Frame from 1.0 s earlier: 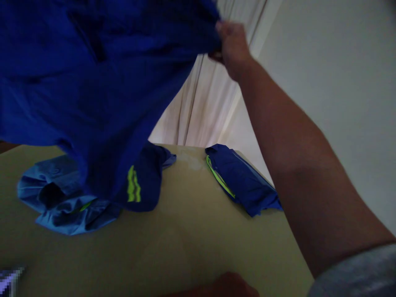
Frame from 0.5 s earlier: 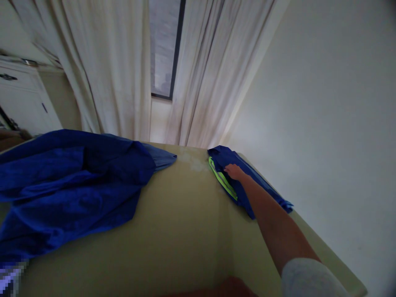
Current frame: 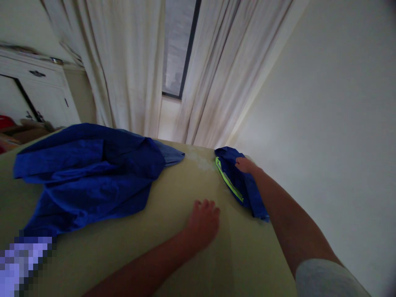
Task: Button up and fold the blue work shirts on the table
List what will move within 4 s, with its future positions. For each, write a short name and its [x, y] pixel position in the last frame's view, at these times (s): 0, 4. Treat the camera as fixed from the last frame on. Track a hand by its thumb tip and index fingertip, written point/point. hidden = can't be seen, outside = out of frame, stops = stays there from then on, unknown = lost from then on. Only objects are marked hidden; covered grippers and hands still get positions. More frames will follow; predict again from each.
navy short-sleeved work shirt with yellow stripe: [240, 181] [209, 251]
left hand: [214, 222]/[215, 216] [159, 162]/[150, 157]
right hand: [236, 164]/[235, 165] outside

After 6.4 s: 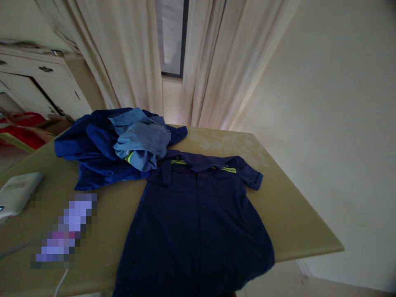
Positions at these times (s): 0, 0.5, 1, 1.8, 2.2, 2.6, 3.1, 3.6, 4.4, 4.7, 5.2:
navy short-sleeved work shirt with yellow stripe: [199, 219] [199, 219] [199, 219] [200, 236] [198, 234] [200, 235] [201, 232] [199, 221] [198, 208] [199, 210] [201, 212]

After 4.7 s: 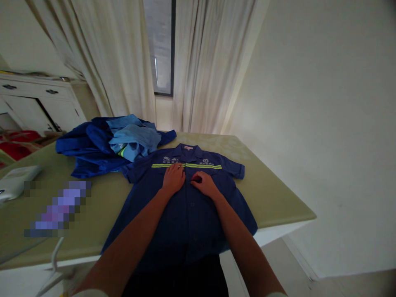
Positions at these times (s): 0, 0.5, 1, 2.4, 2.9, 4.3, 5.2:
left hand: [183, 172]/[183, 169] [187, 174]/[187, 177] [187, 174]/[187, 177] [188, 176]/[187, 176] [189, 176]/[188, 176] [189, 175]/[189, 176] [184, 173]/[187, 172]

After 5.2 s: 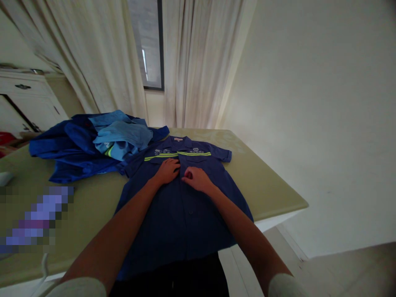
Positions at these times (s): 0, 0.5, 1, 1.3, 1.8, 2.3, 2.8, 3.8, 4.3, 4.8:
navy short-sleeved work shirt with yellow stripe: [184, 193] [182, 193] [183, 193] [184, 192] [184, 193] [183, 193] [181, 193] [182, 194] [183, 196] [182, 203]
left hand: [179, 170]/[182, 170] [186, 177]/[182, 183] [185, 176]/[181, 182] [185, 175]/[180, 181] [189, 178]/[188, 179] [196, 202]/[188, 203] [200, 195]/[191, 197] [193, 190]/[199, 189] [188, 190]/[189, 178] [186, 214]/[190, 200]
right hand: [183, 179]/[185, 177] [184, 188]/[186, 186] [185, 185]/[185, 186] [186, 185]/[187, 185] [188, 181]/[195, 178] [191, 222]/[192, 217] [194, 210]/[193, 213] [215, 192]/[217, 199] [190, 217]/[200, 221] [179, 177]/[184, 174]

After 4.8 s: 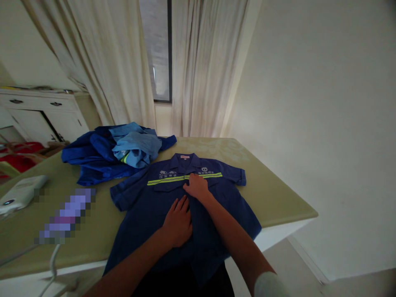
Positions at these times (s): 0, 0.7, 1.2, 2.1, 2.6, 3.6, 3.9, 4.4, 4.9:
left hand: [193, 218]/[197, 205] [187, 179]/[188, 179] [186, 181]/[189, 180] [187, 181]/[188, 180] [186, 180]/[188, 180] [186, 181]/[185, 175] [186, 182]/[188, 177] [188, 181]/[188, 180] [187, 174]/[188, 170]
right hand: [186, 183]/[190, 180] [192, 178]/[191, 178] [193, 179]/[192, 179] [192, 181]/[190, 180] [192, 178]/[190, 181] [190, 182]/[190, 180] [189, 179]/[189, 179] [192, 177]/[189, 179] [189, 174]/[190, 175]

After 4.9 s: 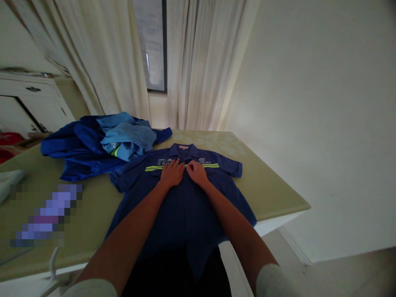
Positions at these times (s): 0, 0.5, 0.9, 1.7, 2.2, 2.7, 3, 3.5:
left hand: [183, 169]/[185, 164] [180, 173]/[183, 171] [185, 184]/[185, 183] [183, 183]/[185, 182] [186, 180]/[185, 182] [182, 184]/[186, 181] stops
right hand: [186, 168]/[187, 170] [189, 178]/[189, 181] [189, 182]/[188, 182] [189, 178]/[191, 183] [188, 182]/[187, 182] stops

